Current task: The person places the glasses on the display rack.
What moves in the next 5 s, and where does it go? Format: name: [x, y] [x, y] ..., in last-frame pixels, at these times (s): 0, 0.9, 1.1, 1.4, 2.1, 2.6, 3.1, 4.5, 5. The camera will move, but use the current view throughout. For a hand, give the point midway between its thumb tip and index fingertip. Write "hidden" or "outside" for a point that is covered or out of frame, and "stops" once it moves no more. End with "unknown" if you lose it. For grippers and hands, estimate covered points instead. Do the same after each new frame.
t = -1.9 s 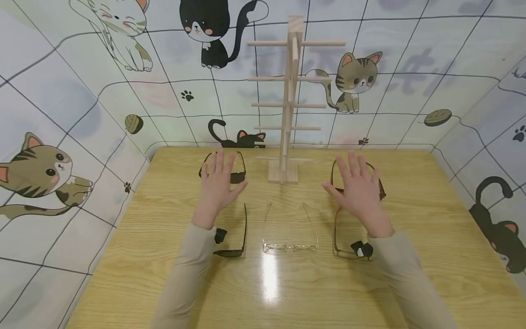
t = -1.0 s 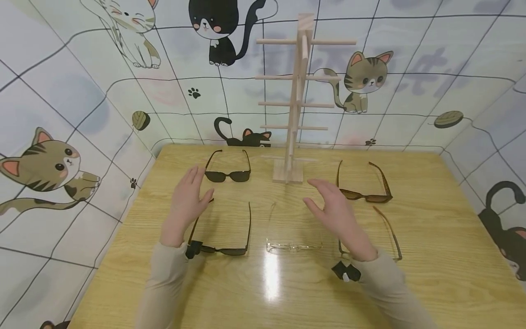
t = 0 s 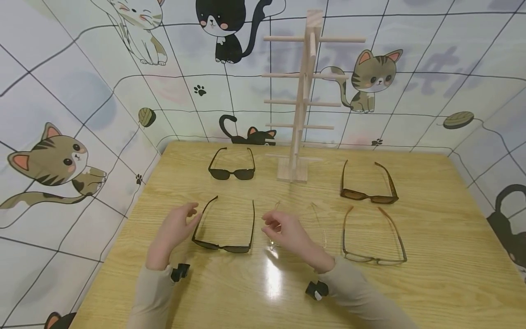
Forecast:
black sunglasses with thin arms: [222, 247] [222, 247] [221, 248] [221, 248] [228, 240] [246, 229] [264, 222] [293, 187] [294, 178]
left hand: [202, 209] [203, 224] [202, 225] [202, 226] [206, 217] [221, 208] [242, 201] [271, 173] [272, 165]
right hand: [265, 225] [252, 242] [252, 243] [252, 245] [259, 236] [276, 225] [297, 218] [325, 181] [323, 174]

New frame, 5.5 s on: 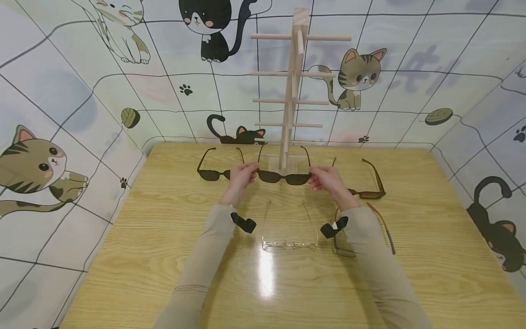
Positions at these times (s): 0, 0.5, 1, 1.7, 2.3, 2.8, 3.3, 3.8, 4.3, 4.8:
left hand: [261, 164] [261, 164] [261, 164] [251, 163] [231, 167] [215, 170] [202, 171] [196, 167] stops
right hand: [312, 171] [311, 171] [310, 171] [313, 174] [294, 180] [274, 184] [252, 182] [244, 173] [245, 169] [245, 166]

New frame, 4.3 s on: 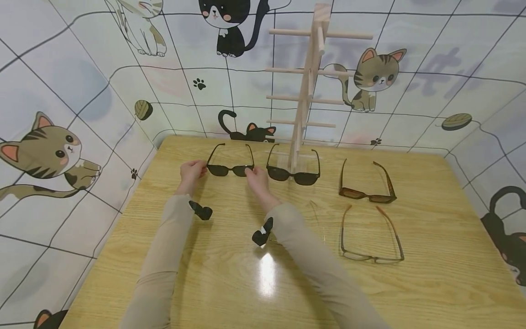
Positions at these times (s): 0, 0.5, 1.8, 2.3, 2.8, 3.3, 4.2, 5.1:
black sunglasses: [231, 169] [229, 168] [219, 173] [219, 175] [233, 176] [252, 179] [287, 179] [297, 162]
left hand: [208, 161] [209, 162] [194, 163] [193, 162] [205, 162] [224, 162] [260, 161] [272, 149]
right hand: [254, 166] [254, 164] [246, 169] [249, 172] [265, 176] [285, 180] [322, 181] [329, 161]

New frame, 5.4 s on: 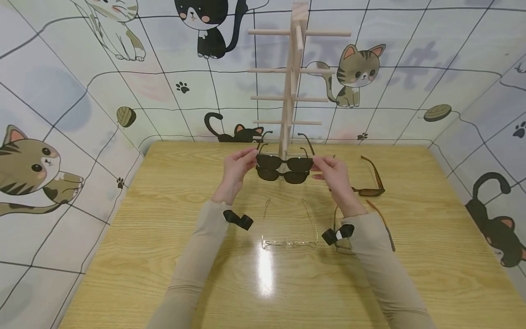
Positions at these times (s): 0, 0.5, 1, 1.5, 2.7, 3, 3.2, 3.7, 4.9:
left hand: [260, 150] [260, 150] [259, 151] [255, 158] [253, 209] [255, 219] [258, 225] [264, 238] [268, 240]
right hand: [315, 158] [316, 158] [317, 161] [322, 169] [324, 224] [324, 236] [323, 239] [319, 241] [319, 241]

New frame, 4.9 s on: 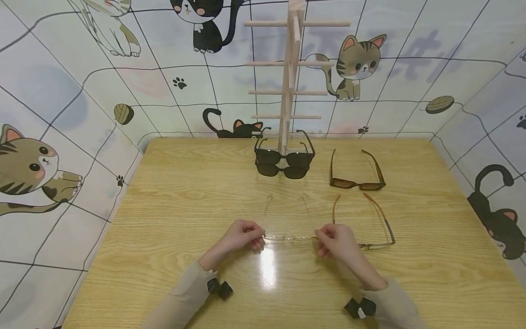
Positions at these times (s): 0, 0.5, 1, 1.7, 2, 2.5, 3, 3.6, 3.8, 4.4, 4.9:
clear glasses with thin gold frame: [289, 238] [291, 236] [291, 227] [293, 191] [291, 170] [287, 149] [283, 139] stops
left hand: [268, 236] [266, 234] [264, 225] [266, 190] [264, 170] [261, 145] [260, 137] [261, 137] [261, 138] [256, 146] [266, 163]
right hand: [319, 236] [323, 234] [327, 223] [330, 184] [327, 166] [320, 146] [317, 140] [316, 142] [316, 141] [329, 152] [344, 169]

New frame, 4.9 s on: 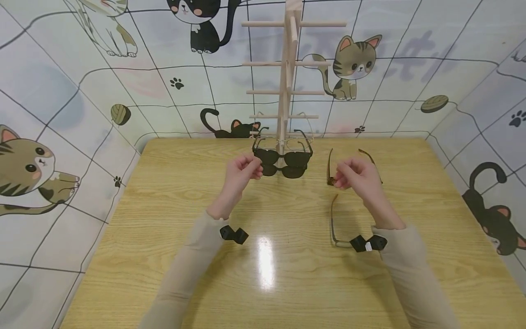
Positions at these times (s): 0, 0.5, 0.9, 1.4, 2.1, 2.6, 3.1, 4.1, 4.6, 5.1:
gray-framed glasses with orange-brown arms: [360, 243] [360, 243] [360, 243] [360, 243] [360, 243] [360, 243] [363, 242] [364, 236] [367, 226] [372, 214]
left hand: [264, 162] [287, 182] [312, 204] [328, 222] [336, 231] [338, 237] [338, 239] [338, 230] [339, 220] [341, 206]
right hand: [341, 167] [358, 185] [371, 196] [388, 211] [395, 224] [394, 230] [394, 236] [395, 234] [400, 224] [408, 211]

